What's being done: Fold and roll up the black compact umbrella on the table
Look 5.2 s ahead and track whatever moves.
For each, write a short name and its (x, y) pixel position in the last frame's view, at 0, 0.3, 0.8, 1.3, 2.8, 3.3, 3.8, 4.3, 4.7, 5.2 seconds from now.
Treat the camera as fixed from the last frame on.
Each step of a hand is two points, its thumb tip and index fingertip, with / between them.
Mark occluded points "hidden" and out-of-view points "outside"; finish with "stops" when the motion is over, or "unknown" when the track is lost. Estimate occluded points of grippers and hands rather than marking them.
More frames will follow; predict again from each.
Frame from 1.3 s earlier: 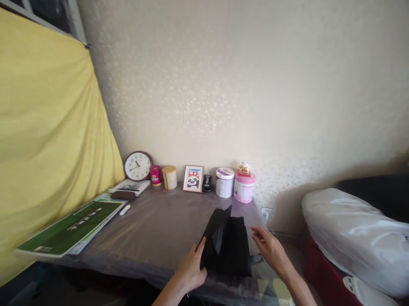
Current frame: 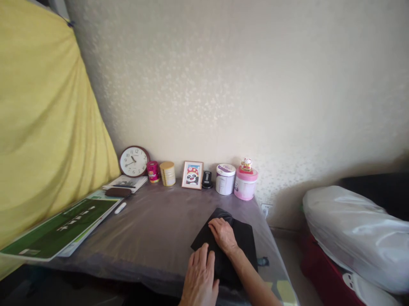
left hand: (209, 284)/(212, 252) (206, 293)/(214, 248) (205, 295)/(213, 247) (207, 295)/(211, 247) (208, 289)/(209, 250) (212, 283)/(214, 253) (209, 289)/(215, 247) (206, 293)/(211, 246) (207, 291)/(211, 246) (207, 289)/(211, 245)
right hand: (210, 225)/(208, 227) (211, 224)/(208, 225) (218, 213)/(215, 212) (232, 212)/(230, 209) (213, 225)/(216, 219) (207, 230)/(202, 231) (209, 232)/(205, 231) (218, 214)/(214, 212) (231, 216)/(229, 212) (244, 236)/(244, 238)

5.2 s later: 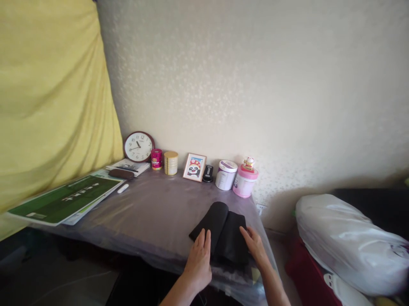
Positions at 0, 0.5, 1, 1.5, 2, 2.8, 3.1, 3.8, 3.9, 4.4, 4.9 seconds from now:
left hand: (203, 268)/(209, 232) (204, 270)/(209, 233) (203, 263)/(204, 237) (209, 264)/(213, 233) (201, 267)/(208, 231) (202, 264)/(207, 230) (201, 262)/(205, 229) (202, 262)/(206, 229) (202, 262)/(205, 229) (203, 264)/(205, 232) (201, 261)/(200, 236)
right hand: (241, 227)/(240, 230) (223, 205)/(221, 207) (209, 209)/(212, 206) (206, 213)/(202, 214) (210, 211)/(206, 212) (230, 207)/(228, 204) (244, 222)/(241, 225) (241, 220)/(240, 229) (239, 215)/(237, 223) (219, 200)/(217, 205) (212, 204)/(212, 203)

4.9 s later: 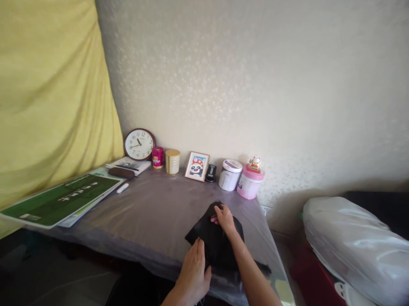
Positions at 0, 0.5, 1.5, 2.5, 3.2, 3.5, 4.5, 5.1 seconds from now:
black compact umbrella: (215, 236) (215, 237) (215, 235) (222, 234) (222, 237) (224, 239) (225, 241) (220, 238)
left hand: (205, 269)/(203, 241) (207, 276)/(217, 239) (200, 267)/(207, 233) (203, 250)/(204, 226) (208, 258)/(207, 232) (205, 262)/(204, 231) (205, 267)/(205, 234) (202, 266)/(204, 238)
right hand: (216, 206)/(216, 205) (209, 219)/(204, 219) (224, 213)/(220, 208) unknown

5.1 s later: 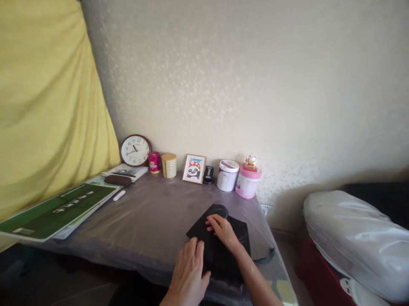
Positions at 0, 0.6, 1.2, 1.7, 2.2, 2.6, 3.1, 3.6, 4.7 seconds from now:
left hand: (200, 270)/(201, 241) (201, 283)/(211, 241) (201, 279)/(211, 239) (202, 280)/(210, 239) (201, 279)/(208, 245) (202, 273)/(201, 233) (213, 268)/(215, 241) (202, 275)/(211, 239) (204, 269)/(209, 236)

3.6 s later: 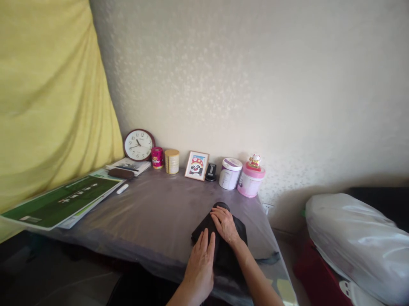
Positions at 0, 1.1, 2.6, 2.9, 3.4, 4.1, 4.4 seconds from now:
left hand: (203, 271)/(213, 235) (205, 264)/(211, 233) (202, 270)/(208, 237) (202, 269)/(205, 238) (208, 256)/(208, 240) (208, 258)/(212, 230) (208, 260)/(209, 229)
right hand: (214, 216)/(209, 214) (249, 218)/(245, 218) (213, 209)/(213, 206) (211, 210)/(212, 205) (209, 212)/(205, 213) (212, 217)/(207, 216) (216, 208)/(212, 206)

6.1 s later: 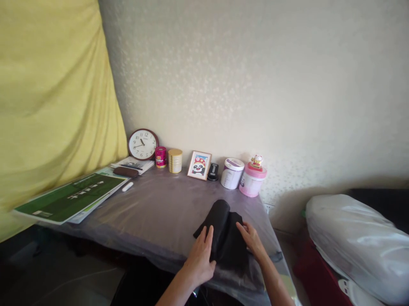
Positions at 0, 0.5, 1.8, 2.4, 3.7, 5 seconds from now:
left hand: (210, 262)/(211, 227) (205, 260)/(210, 227) (205, 257)/(206, 235) (206, 254)/(211, 231) (203, 257)/(209, 228) (209, 255)/(208, 224)
right hand: (238, 223)/(238, 224) (239, 219)/(238, 226) (212, 213)/(211, 207) (212, 221)/(207, 221) (232, 218)/(232, 216) (213, 216)/(210, 210)

